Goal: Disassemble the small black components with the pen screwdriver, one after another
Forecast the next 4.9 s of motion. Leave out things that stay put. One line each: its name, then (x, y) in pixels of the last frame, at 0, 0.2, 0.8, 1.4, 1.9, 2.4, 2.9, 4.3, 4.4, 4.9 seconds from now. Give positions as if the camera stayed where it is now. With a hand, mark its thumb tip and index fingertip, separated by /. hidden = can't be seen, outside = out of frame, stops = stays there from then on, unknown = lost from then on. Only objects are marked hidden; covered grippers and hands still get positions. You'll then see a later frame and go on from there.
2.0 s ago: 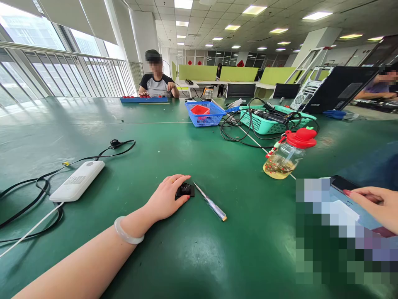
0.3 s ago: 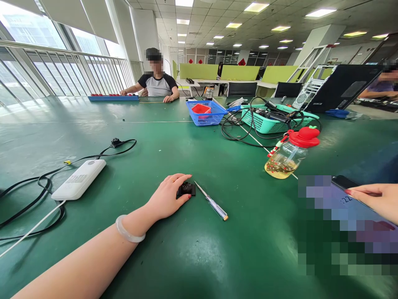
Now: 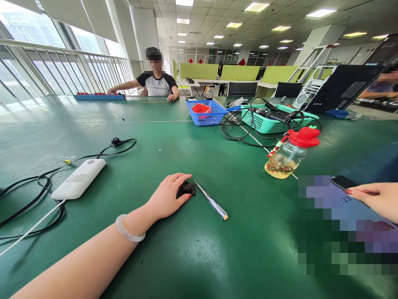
clear pen screwdriver: (213, 203) (213, 203) (213, 203) (208, 194) (219, 177) (210, 201) (211, 203) (204, 217) (202, 219) (200, 216)
left hand: (189, 193)/(191, 176) (189, 194)/(191, 176) (190, 193)/(192, 177) (188, 193)/(192, 182) (186, 194)/(190, 178) (189, 196)/(192, 179) (188, 195)/(193, 183) stops

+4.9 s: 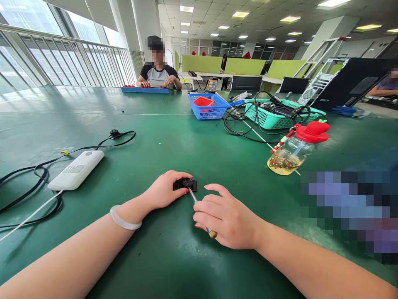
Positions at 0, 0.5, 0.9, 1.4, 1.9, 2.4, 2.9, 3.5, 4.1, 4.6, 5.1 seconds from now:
clear pen screwdriver: (200, 210) (201, 211) (201, 209) (202, 208) (219, 185) (215, 178) (214, 174) (211, 173) (212, 172) (218, 178) (209, 199)
right hand: (201, 220)/(199, 222) (209, 217)/(200, 225) (204, 216)/(200, 221) (207, 216)/(201, 223) (219, 187)/(215, 189) (224, 168)/(222, 172) (222, 167)/(223, 167) (220, 169)/(221, 170) (221, 168)/(223, 170) (232, 164)/(229, 167) (211, 204)/(205, 202)

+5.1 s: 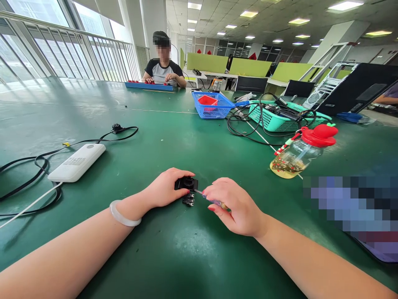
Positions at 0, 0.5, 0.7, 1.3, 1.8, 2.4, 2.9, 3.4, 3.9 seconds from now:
clear pen screwdriver: (211, 199) (212, 187) (213, 183) (210, 198) (210, 192) (214, 192) (214, 185) (211, 188) (223, 181)
small black component housing: (187, 184) (187, 186) (187, 186) (189, 183) (190, 184) (194, 188) (188, 184) (187, 186) (183, 168)
left hand: (188, 191)/(194, 176) (188, 191)/(195, 177) (187, 192)/(196, 177) (188, 193)/(195, 175) (191, 194)/(197, 178) (192, 195)/(197, 178) (191, 194)/(197, 174) (190, 193)/(196, 175) (178, 171)/(185, 162)
right hand: (212, 204)/(207, 202) (216, 188)/(211, 184) (219, 183)/(213, 179) (215, 204)/(209, 203) (217, 191)/(210, 189) (219, 193)/(212, 190) (217, 186)/(215, 184) (214, 190)/(210, 187) (229, 185)/(227, 179)

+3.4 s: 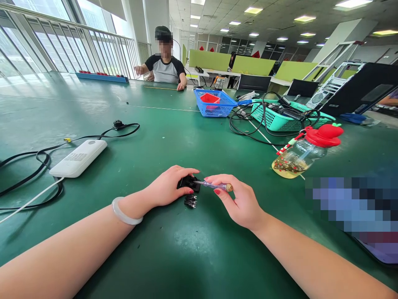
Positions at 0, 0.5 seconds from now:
clear pen screwdriver: (213, 185) (226, 178)
small black component housing: (189, 183) (185, 165)
left hand: (192, 190)/(198, 172) (180, 168)/(187, 159)
right hand: (217, 188)/(212, 185) (232, 183)/(230, 176)

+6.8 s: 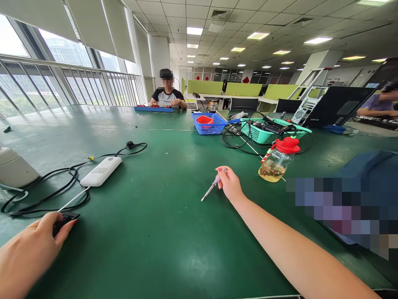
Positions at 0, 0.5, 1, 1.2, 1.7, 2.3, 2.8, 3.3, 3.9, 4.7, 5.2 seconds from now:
clear pen screwdriver: (212, 186) (212, 186) (211, 186) (214, 184) (214, 179) (200, 192) (196, 193) stops
clear tea bottle with red lid: (277, 161) (277, 161) (277, 161) (277, 161) (277, 161) (277, 161) (277, 161) (275, 161) (282, 163) (286, 164) (286, 165)
right hand: (218, 168)/(216, 171) (216, 168)/(215, 171) (216, 168)/(215, 172) (218, 167)/(218, 172) (222, 166)/(219, 170) (200, 199)/(197, 199) (202, 200)/(193, 203) (283, 137)/(295, 128) (290, 142)/(299, 139) (294, 144)/(303, 142) (301, 147)/(306, 143)

